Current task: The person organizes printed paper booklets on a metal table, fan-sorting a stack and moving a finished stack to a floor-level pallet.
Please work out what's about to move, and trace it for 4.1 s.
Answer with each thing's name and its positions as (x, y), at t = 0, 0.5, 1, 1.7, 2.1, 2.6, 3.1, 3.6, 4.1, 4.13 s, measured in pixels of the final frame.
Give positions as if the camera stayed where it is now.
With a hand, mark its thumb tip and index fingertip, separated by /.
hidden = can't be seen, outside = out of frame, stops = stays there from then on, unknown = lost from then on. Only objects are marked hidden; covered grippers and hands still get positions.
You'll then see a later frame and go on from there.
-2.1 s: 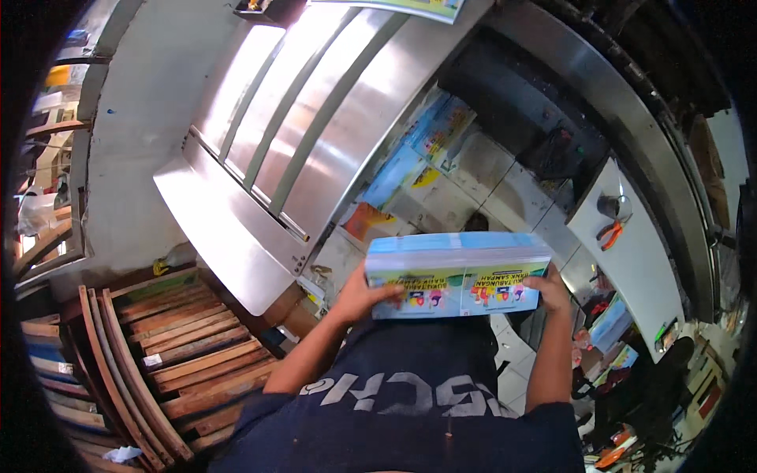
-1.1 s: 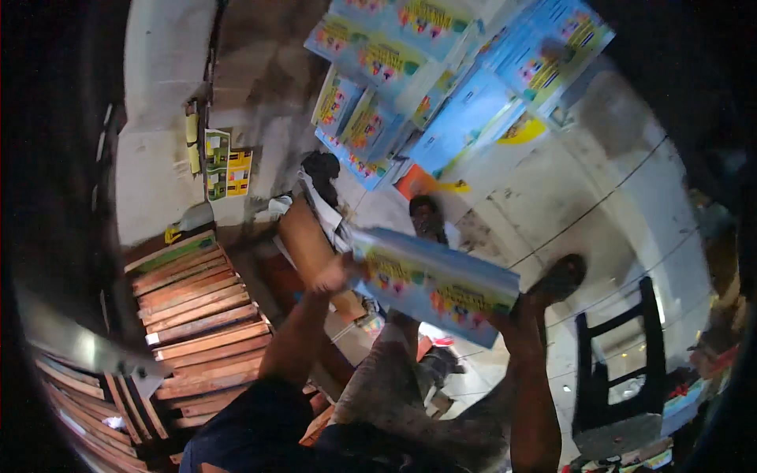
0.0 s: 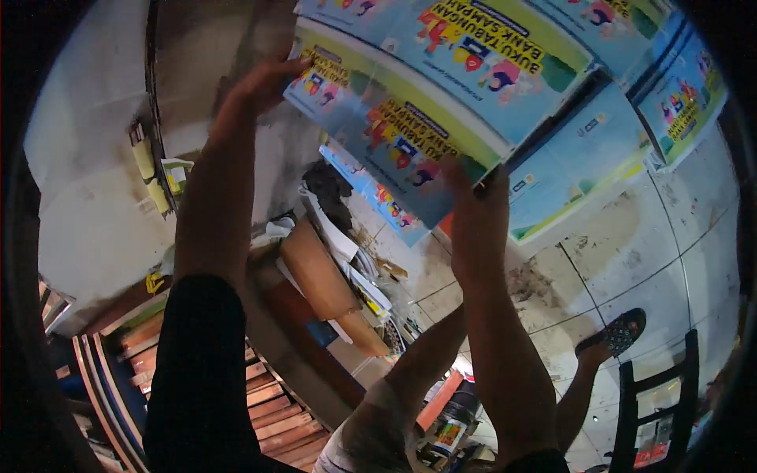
thick stack of blue booklets: (388, 124) (376, 121) (379, 111) stops
left hand: (305, 61)/(313, 55) (270, 62)/(275, 52) (308, 107)/(365, 77) outside/(563, 448) unknown
right hand: (448, 163)/(469, 153) (448, 153)/(470, 136) (595, 368)/(587, 348) (598, 457)/(595, 444) unknown

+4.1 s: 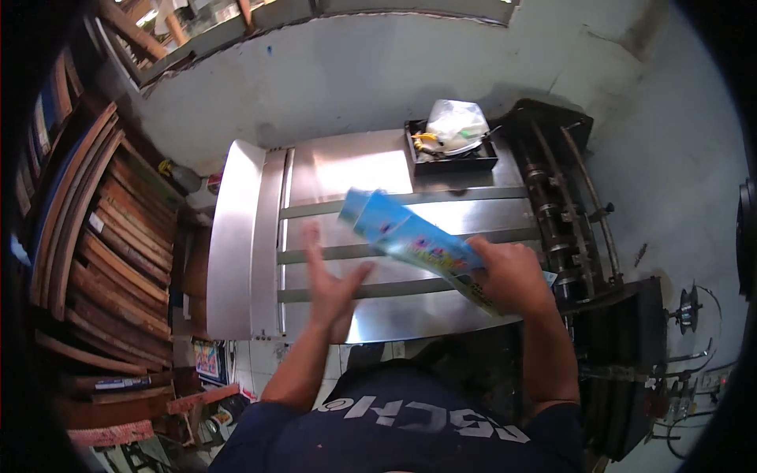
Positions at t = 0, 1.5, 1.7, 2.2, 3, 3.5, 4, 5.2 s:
thin stack of blue booklets: (423, 246) (388, 300) (391, 301) (437, 342) outside outside outside outside
left hand: (370, 266)/(309, 223) (340, 326)/(313, 287) (341, 317)/(327, 301) (370, 322)/(363, 306) outside outside outside outside
right hand: (482, 272)/(475, 246) (449, 310)/(459, 276) (447, 305)/(457, 281) (485, 375)/(499, 364) outside outside outside outside

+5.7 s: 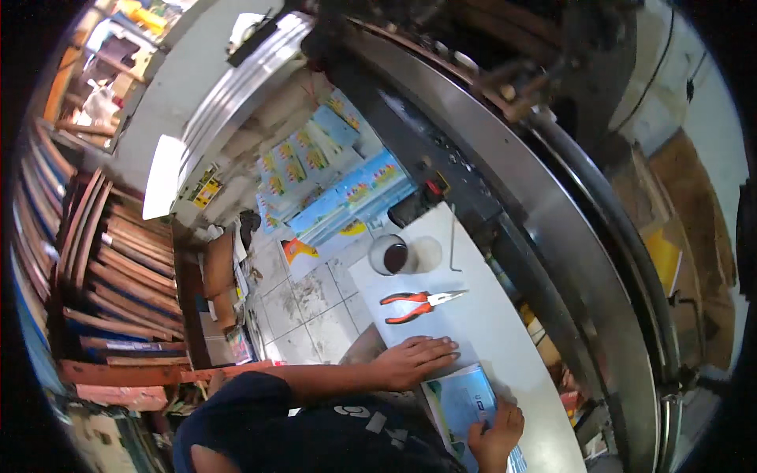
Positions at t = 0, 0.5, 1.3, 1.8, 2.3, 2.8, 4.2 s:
thin stack of blue booklets: (473, 423) (465, 432) (428, 439) stops
blue booklet: hidden hidden (459, 404) (492, 389) (651, 307) (631, 262) (631, 262)
blue booklet: hidden hidden hidden hidden (458, 406) (458, 406) (489, 396)
left hand: (425, 373)/(454, 356) (442, 359)/(463, 338) (386, 413)/(391, 405) (433, 421)/(453, 411) (398, 412)/(412, 406) (365, 378)/(373, 364) (413, 431)/(439, 418)
right hand: (480, 421)/(500, 398) (488, 406)/(508, 386) (438, 432)/(460, 414) (534, 396)/(552, 371) (649, 384)/(665, 346) (556, 343)/(570, 324) (535, 387)/(550, 364)

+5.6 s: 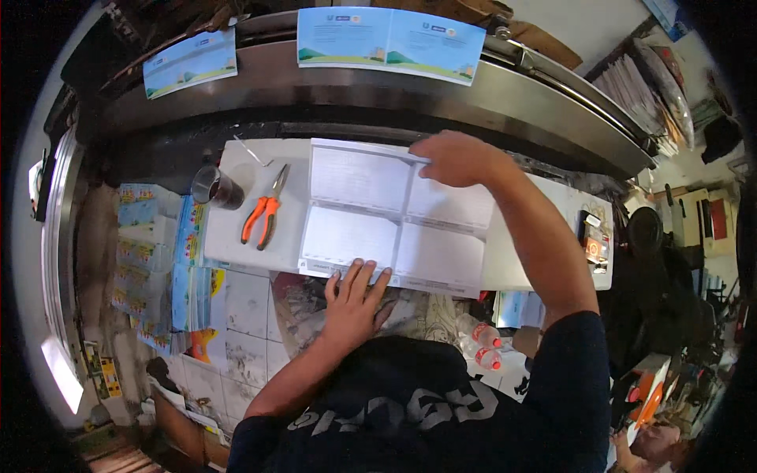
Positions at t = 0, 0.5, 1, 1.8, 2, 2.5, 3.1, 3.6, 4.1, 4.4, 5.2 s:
blue booklet: (400, 215) (398, 161) (362, 35) (362, 35) (362, 35) (362, 35) (362, 35) (362, 35) hidden hidden hidden
blue booklet: hidden (389, 250) (389, 250) (397, 212) (396, 214) (379, 32) (195, 64) stops
blue booklet: hidden hidden hidden hidden hidden (398, 242) (386, 242) (385, 153) (167, 71) stops
blue booklet: hidden hidden hidden hidden hidden hidden hidden (389, 248) (389, 248) (389, 246) (377, 115)
left hand: (388, 307)/(385, 273) (382, 319)/(380, 290) (366, 330)/(362, 307) (389, 306)/(388, 273) (387, 309)/(387, 278) (364, 331)/(365, 312) (382, 325)/(383, 301) (387, 318)/(386, 287) (369, 326)/(366, 302) (368, 325)/(362, 305) (389, 323)/(389, 298)
right hand: (423, 176)/(415, 161) (452, 117)/(433, 100) (401, 121)/(392, 103) (412, 169)/(407, 153) (415, 158)/(407, 144) (400, 74)/(392, 65) (412, 263)/(397, 236) (434, 107)/(418, 93) (399, 111)/(387, 103) (411, 283)/(397, 241) (453, 80)/(430, 58)

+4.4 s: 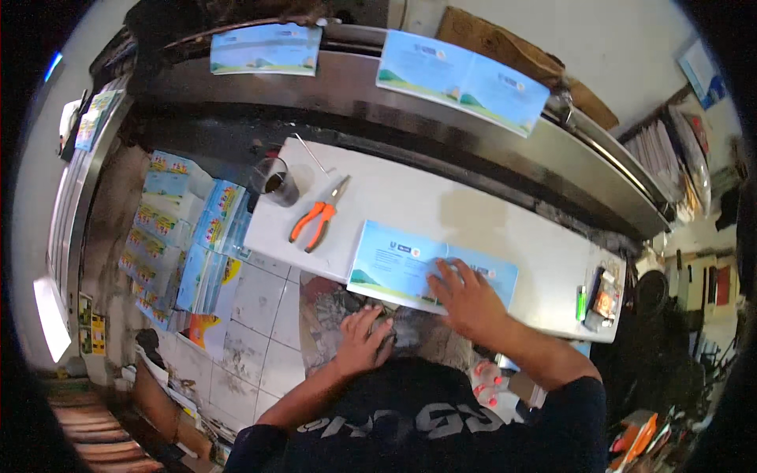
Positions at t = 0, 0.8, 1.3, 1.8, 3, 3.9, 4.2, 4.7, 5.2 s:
blue booklet: (432, 271) (453, 150) (464, 80) (464, 80) (464, 80) (464, 80) hidden hidden hidden
blue booklet: hidden (433, 270) (433, 270) (433, 266) (259, 51) stops
blue booklet: hidden hidden hidden hidden (428, 270) (457, 183) (480, 22) (290, 49) (290, 49)
left hand: (389, 342)/(391, 321) (409, 343)/(417, 319) (396, 339)/(397, 316) (412, 337)/(419, 317) (396, 338)/(398, 318) (406, 332)/(411, 306) (370, 344)/(366, 318) (330, 291)/(296, 270) (322, 272)/(297, 263)
right hand: (443, 308)/(438, 268) (523, 133)/(509, 109) (457, 170)/(454, 151) (463, 289)/(446, 264) (440, 263)/(439, 224) (506, 150)/(491, 133) (524, 62)/(508, 41) (449, 192)/(461, 175) (465, 184)/(479, 181)

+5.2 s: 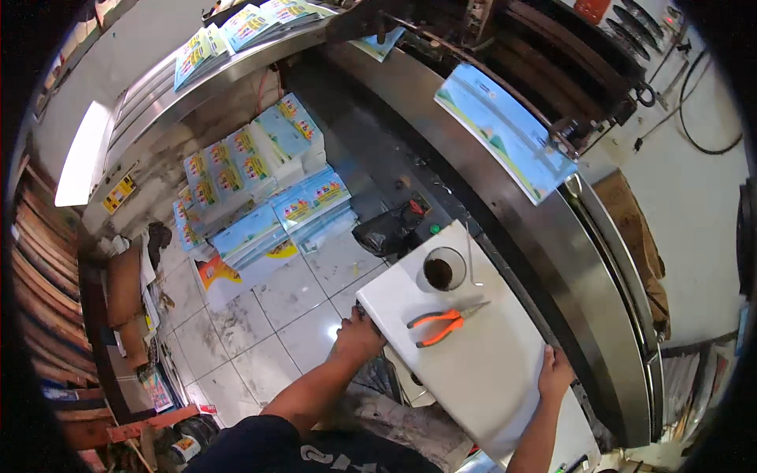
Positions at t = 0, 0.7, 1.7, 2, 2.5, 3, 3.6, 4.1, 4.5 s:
blue booklet: (506, 130) (506, 130) (450, 87) (432, 80) (364, 104) (262, 361) (503, 402) (494, 407) (445, 455)
left hand: (385, 336)/(366, 310) (382, 334)/(364, 307) (419, 77)/(419, 80) (401, 69)/(397, 72) (324, 122)/(320, 121) (184, 348)/(200, 295) (443, 444)/(444, 383) outside/(447, 456) (402, 463)/(417, 460)
right hand: (549, 348)/(556, 347) (551, 347)/(555, 352) (549, 352)/(555, 352) (549, 354)/(554, 359) (549, 349)/(555, 355) (437, 424)/(516, 368) (567, 441)/(562, 423) (562, 439)/(563, 416) (551, 458)/(555, 442)

